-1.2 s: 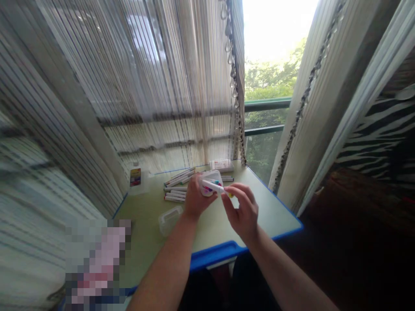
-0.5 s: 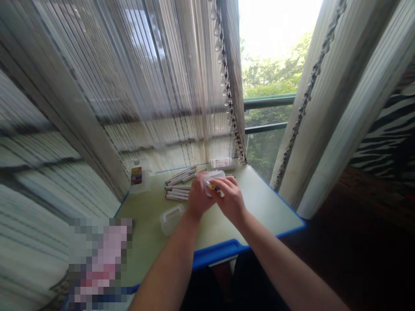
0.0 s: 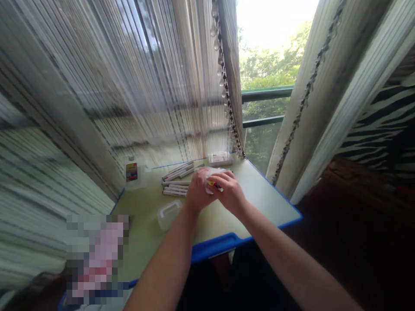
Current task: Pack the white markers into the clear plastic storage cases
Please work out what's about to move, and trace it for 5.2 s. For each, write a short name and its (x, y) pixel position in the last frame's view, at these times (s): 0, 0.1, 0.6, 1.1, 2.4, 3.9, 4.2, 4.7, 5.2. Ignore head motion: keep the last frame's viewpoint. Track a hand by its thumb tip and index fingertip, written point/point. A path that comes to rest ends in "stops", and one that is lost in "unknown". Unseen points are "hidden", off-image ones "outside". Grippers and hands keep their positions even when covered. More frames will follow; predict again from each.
clear plastic marker case with label: (215, 178) (214, 179) (215, 180) (215, 179) (206, 174) (217, 182) (222, 185) (228, 188) (229, 190)
white marker with dark blue cap: hidden hidden hidden hidden (232, 170) (255, 183) (246, 196) (235, 189) (236, 188)
left hand: (216, 185)/(209, 171) (216, 185)/(210, 171) (222, 189)/(211, 172) (218, 188)/(207, 169) (210, 182)/(197, 167) (217, 190)/(211, 172) (223, 193)/(217, 176) (230, 197)/(223, 179) (231, 200)/(226, 180)
right hand: (210, 184)/(205, 180) (210, 184)/(205, 181) (216, 183)/(210, 182) (231, 172)/(225, 171) (231, 171)/(231, 168) (268, 185)/(268, 181) (250, 202)/(252, 195) (245, 196)/(240, 186) (242, 191)/(239, 186)

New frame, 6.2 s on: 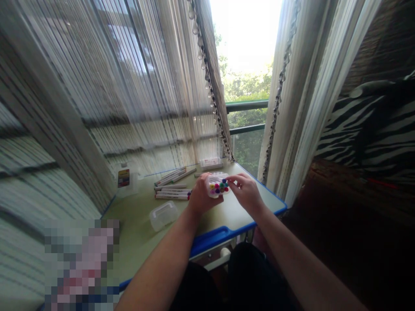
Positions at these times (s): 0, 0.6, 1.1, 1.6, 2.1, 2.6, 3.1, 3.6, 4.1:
clear plastic marker case with label: (217, 185) (217, 185) (218, 186) (216, 184) (208, 179) (205, 177) (206, 178) (209, 179) (210, 182)
white marker with green cap: (205, 173) (205, 173) (205, 173) (205, 173) (211, 171) (215, 169) (217, 168) (237, 167) (218, 179)
left hand: (219, 194)/(212, 174) (219, 195)/(212, 175) (220, 195)/(213, 175) (219, 194)/(211, 174) (213, 188)/(200, 172) (209, 186)/(195, 171) (209, 187)/(197, 171) (211, 188)/(201, 171) (212, 190)/(203, 173)
right hand: (229, 180)/(225, 180) (224, 180)/(221, 180) (225, 180)/(226, 184) (227, 182)/(221, 178) (232, 169)/(227, 165) unknown

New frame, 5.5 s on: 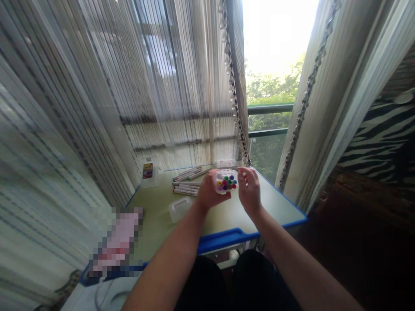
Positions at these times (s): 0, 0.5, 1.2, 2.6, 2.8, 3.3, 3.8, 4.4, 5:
clear plastic marker case with label: (226, 181) (185, 169) (178, 174) (207, 187) (208, 186) (206, 187) (208, 188) stops
clear plastic lid with handle: (181, 208) (181, 208) (181, 208) (181, 208) (181, 208) (181, 208) (181, 208) (179, 197) (177, 181)
left hand: (227, 191)/(219, 171) (189, 177)/(177, 163) (183, 182)/(168, 168) (205, 179)/(202, 172) (203, 181)/(200, 168) (204, 188)/(196, 169) (205, 187)/(197, 169) (197, 206)/(188, 186) (186, 191)/(178, 174)
right hand: (240, 174)/(236, 170) (197, 194)/(195, 192) (202, 200)/(201, 201) (206, 181)/(207, 172) (208, 181)/(206, 173) (207, 188)/(205, 178) (207, 186)/(205, 177) (208, 189)/(212, 174) (209, 189)/(212, 174)

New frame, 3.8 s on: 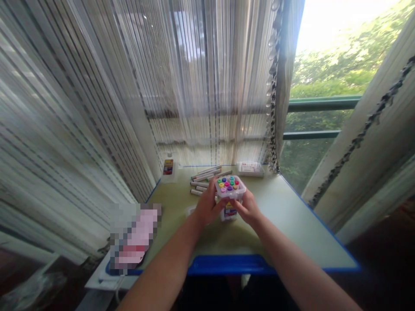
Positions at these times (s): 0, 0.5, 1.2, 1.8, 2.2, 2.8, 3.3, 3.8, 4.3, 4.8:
clear plastic lid with handle: (191, 212) (193, 203) (196, 190) (192, 171) (216, 170) (230, 170) (224, 181) (234, 168) (230, 152) (228, 162)
left hand: (227, 198)/(219, 175) (215, 214)/(207, 189) (206, 202)/(199, 179) (194, 175)/(201, 163) (210, 165)/(228, 156) (227, 179)/(232, 165) (218, 171)/(213, 167) (233, 176)/(229, 158) (234, 160)/(221, 135) (219, 169)/(219, 159)
right hand: (230, 198)/(228, 185) (229, 200)/(235, 181) (231, 201)/(236, 182) (237, 203)/(239, 183) (225, 174)/(227, 159) (240, 170)/(244, 166) (238, 191)/(244, 176) (228, 173)/(227, 166) (240, 158)/(237, 145) (232, 169)/(231, 155)

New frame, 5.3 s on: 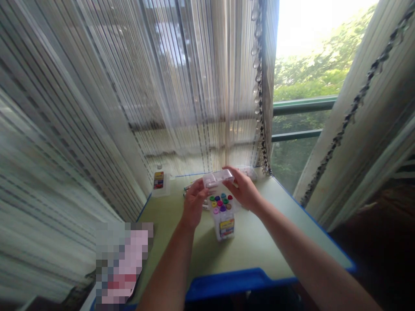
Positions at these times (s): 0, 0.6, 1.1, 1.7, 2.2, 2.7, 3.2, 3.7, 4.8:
clear plastic marker case with label: (224, 218) (224, 218) (225, 222) (230, 220) (239, 224) (262, 292) outside outside (221, 228)
clear plastic lid with handle: (218, 179) (219, 184) (220, 190) (230, 198) (240, 206) (270, 260) outside outside (219, 212)
left hand: (209, 189)/(210, 180) (212, 194)/(210, 185) (213, 197)/(215, 188) (242, 227)/(214, 187) (248, 243)/(230, 210) outside/(255, 274) unknown
right hand: (225, 182)/(221, 171) (229, 186)/(223, 176) (233, 189)/(221, 184) (245, 199)/(231, 190) (258, 203)/(242, 197) (286, 267)/(275, 258) outside outside (225, 224)/(220, 204)

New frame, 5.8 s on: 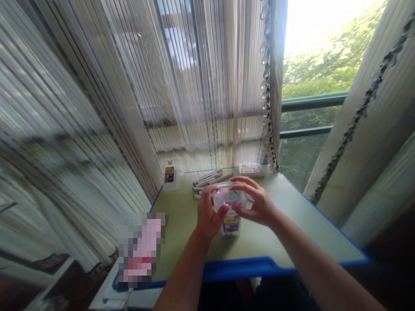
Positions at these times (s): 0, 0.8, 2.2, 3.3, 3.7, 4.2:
left hand: (226, 205)/(219, 189) (223, 211)/(219, 192) (221, 203)/(218, 183) (223, 203)/(221, 185) (222, 202)/(221, 184) (222, 201)/(216, 180)
right hand: (233, 207)/(229, 190) (230, 217)/(231, 191) (229, 199)/(227, 194) (231, 206)/(229, 205) stops

